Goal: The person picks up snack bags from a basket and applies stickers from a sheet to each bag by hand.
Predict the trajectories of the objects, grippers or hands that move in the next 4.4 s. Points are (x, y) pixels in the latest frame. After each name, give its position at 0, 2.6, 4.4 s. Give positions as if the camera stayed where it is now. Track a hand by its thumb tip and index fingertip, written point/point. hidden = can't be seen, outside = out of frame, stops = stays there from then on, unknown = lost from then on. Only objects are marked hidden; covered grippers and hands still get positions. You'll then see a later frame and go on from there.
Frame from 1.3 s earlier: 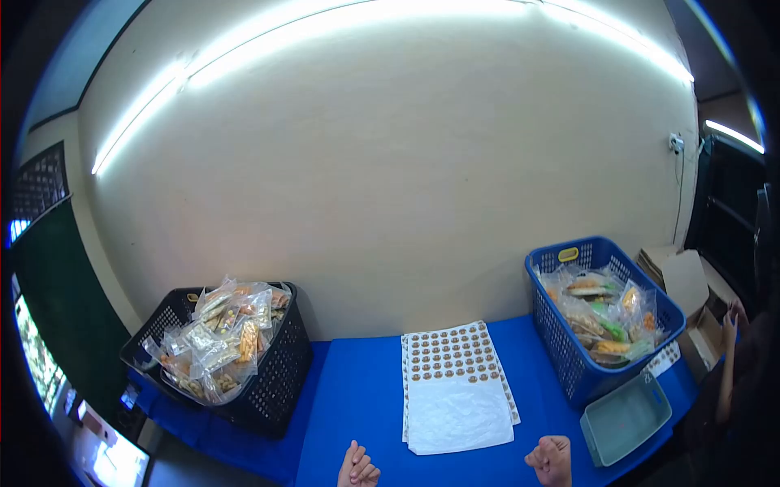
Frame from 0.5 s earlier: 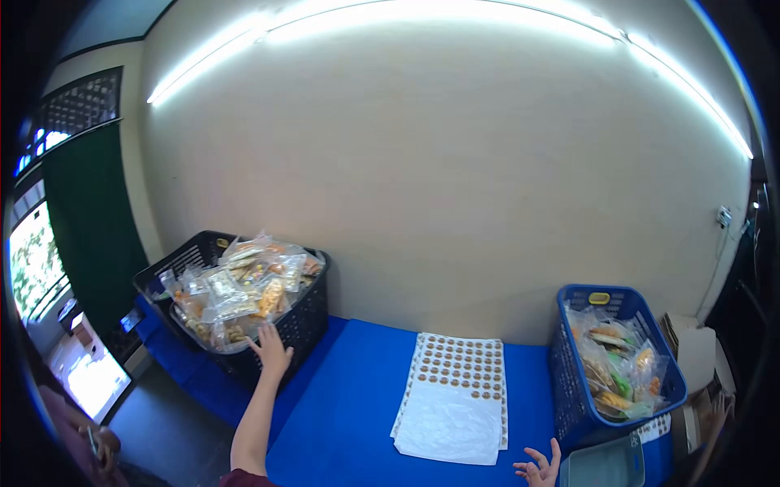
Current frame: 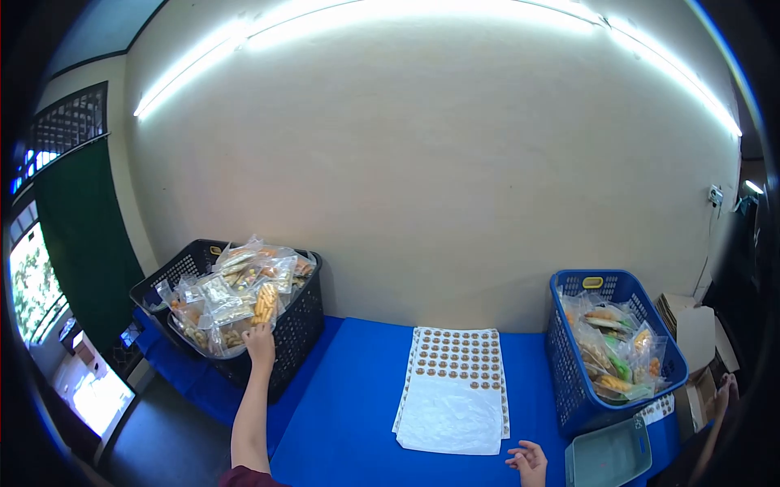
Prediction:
clear zip bag of orange snack sticks: (264, 303) (304, 411) (467, 452)
half-used white sticker sheet: (453, 388) (445, 386) (477, 414)
left hand: (269, 333)/(268, 327) (321, 435)/(321, 429) (463, 478)/(455, 473)
right hand: (518, 455)/(520, 444) (474, 439)/(485, 437) (506, 478)/(511, 469)

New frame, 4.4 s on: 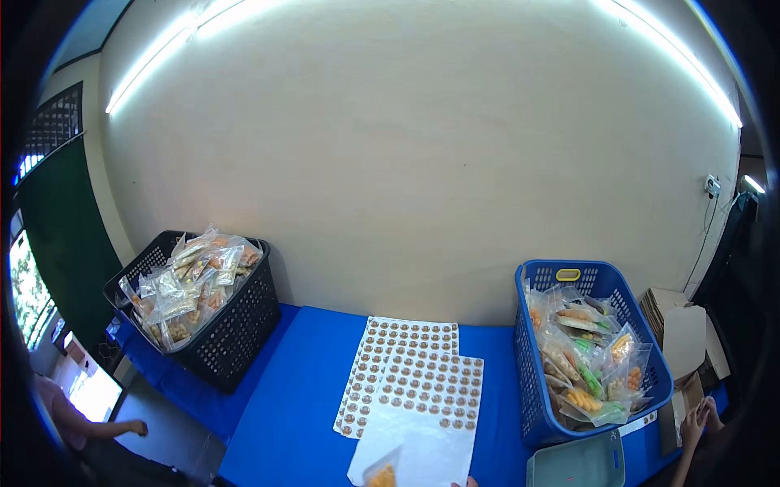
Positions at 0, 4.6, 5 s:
clear zip bag of orange snack sticks: (383, 472) hidden (271, 443)
half-used white sticker sheet: (422, 421) (429, 464) (429, 464)

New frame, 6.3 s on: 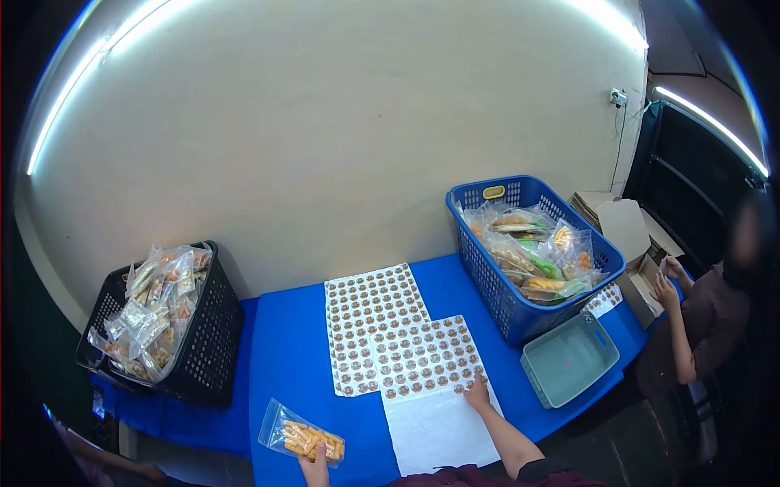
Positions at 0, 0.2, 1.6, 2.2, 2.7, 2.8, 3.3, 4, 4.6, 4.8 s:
clear zip bag of orange snack sticks: (302, 437) (307, 436) (327, 419) (328, 420) (359, 396) (368, 396) (374, 404) (515, 424) (524, 414) (502, 398)
small round brown sticker: (459, 390) (459, 390) hidden (471, 384) (393, 400) (382, 404) (387, 414) hidden hidden hidden
left hand: (321, 445)/(309, 437) (326, 443)/(313, 436) (348, 429)/(334, 420) (348, 431)/(336, 423) (377, 414)/(374, 403) (381, 415)/(375, 401) (384, 420)/(382, 408) (508, 444)/(502, 432) (517, 428)/(511, 418) (495, 415)/(491, 405)
right hand: (465, 391)/(474, 379) (466, 392)/(476, 381) (466, 391)/(475, 383) (470, 385)/(473, 385) (402, 399)/(401, 390) (393, 405)/(394, 391) (394, 417)/(401, 400) (521, 438)/(522, 430) (529, 426)/(528, 422) (508, 418)/(511, 407)

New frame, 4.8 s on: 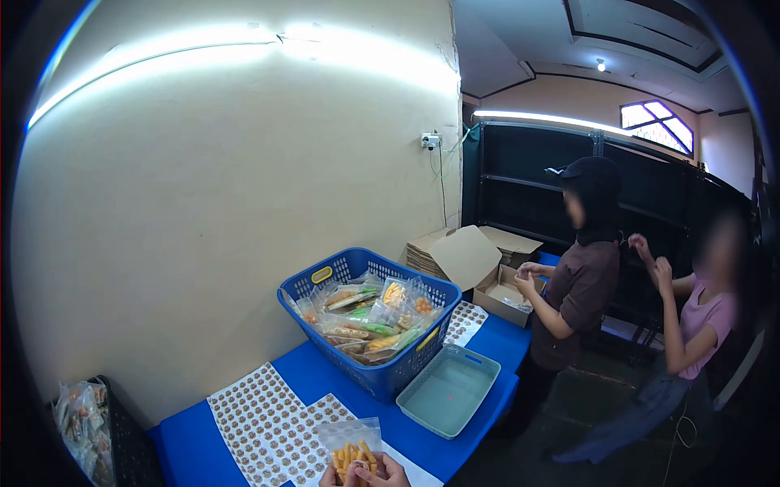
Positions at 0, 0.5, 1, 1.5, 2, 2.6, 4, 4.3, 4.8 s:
clear zip bag of orange snack sticks: (352, 454) (297, 448) (270, 423) (280, 427) (309, 449) (351, 426) (410, 387) (401, 395) (339, 425)
small round brown sticker: hidden hidden (275, 434) (284, 437) (313, 460) (359, 438) hidden hidden hidden
left hand: (354, 469)/(351, 462) (294, 461)/(294, 455) (271, 439)/(267, 428) (280, 442)/(277, 434) (308, 460)/(307, 453) (351, 447)/(351, 439) (425, 403)/(412, 402) (418, 410)/(404, 407) (348, 434)/(341, 433)
right hand: (362, 468)/(365, 459) (305, 454)/(303, 446) (280, 425)/(278, 421) (286, 433)/(287, 425) (314, 462)/(318, 447) (364, 434)/(361, 427) (426, 385)/(427, 388) (412, 391)/(413, 394) (350, 428)/(345, 421)

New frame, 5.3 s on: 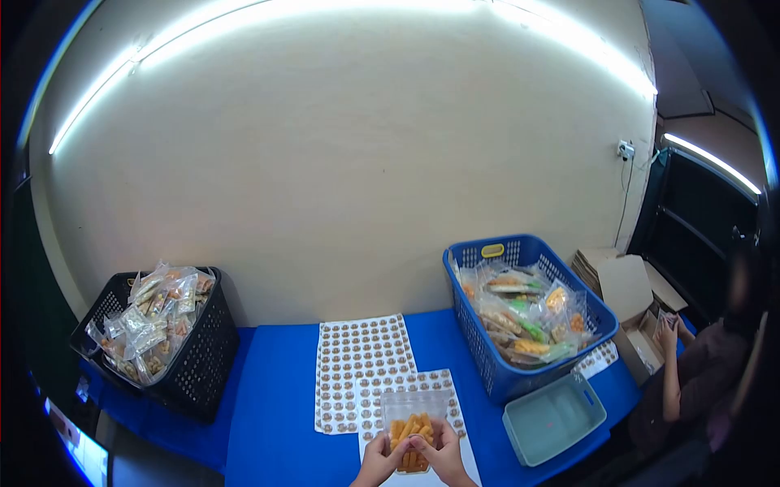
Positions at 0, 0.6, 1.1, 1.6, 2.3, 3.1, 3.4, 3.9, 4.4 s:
clear zip bag of orange snack sticks: (414, 429) (403, 443) (401, 451) (411, 450) (411, 452) (431, 454) (435, 453) (427, 452) (440, 452)
small round brown sticker: (412, 440) (404, 454) (401, 468) hidden hidden hidden hidden hidden hidden
left hand: (405, 441)/(403, 434) (392, 456)/(391, 442) (392, 462)/(396, 453) (396, 466)/(396, 458) (399, 470)/(401, 457) (419, 476)/(419, 459) (424, 475)/(422, 459) (413, 473)/(411, 458) (430, 469)/(421, 467)
right hand: (418, 436)/(422, 424) (409, 456)/(414, 440) (407, 475)/(413, 455) (415, 473)/(426, 451) (413, 473)/(425, 452) (433, 475)/(449, 455) (439, 472)/(459, 452) (430, 476)/(449, 459) (446, 467)/(455, 453)

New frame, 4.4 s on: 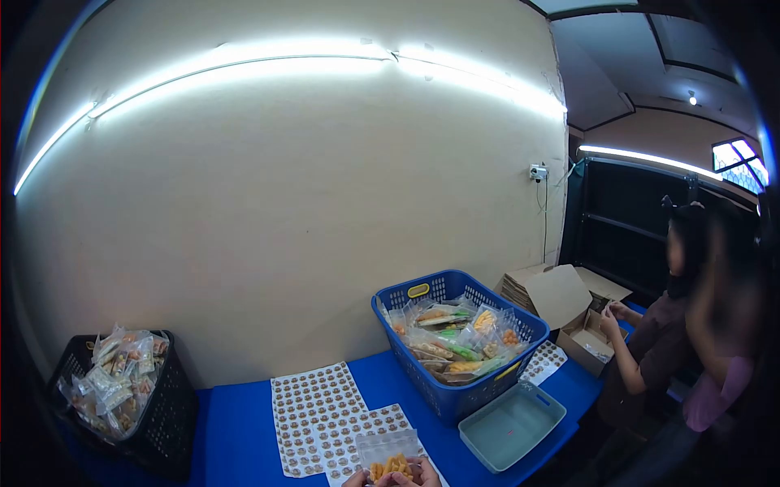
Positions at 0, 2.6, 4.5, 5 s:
clear zip bag of orange snack sticks: (390, 463) (368, 483) hidden hidden
left hand: (385, 478)/(378, 479) outside/(351, 486) unknown
right hand: (399, 475)/(404, 461) outside unknown

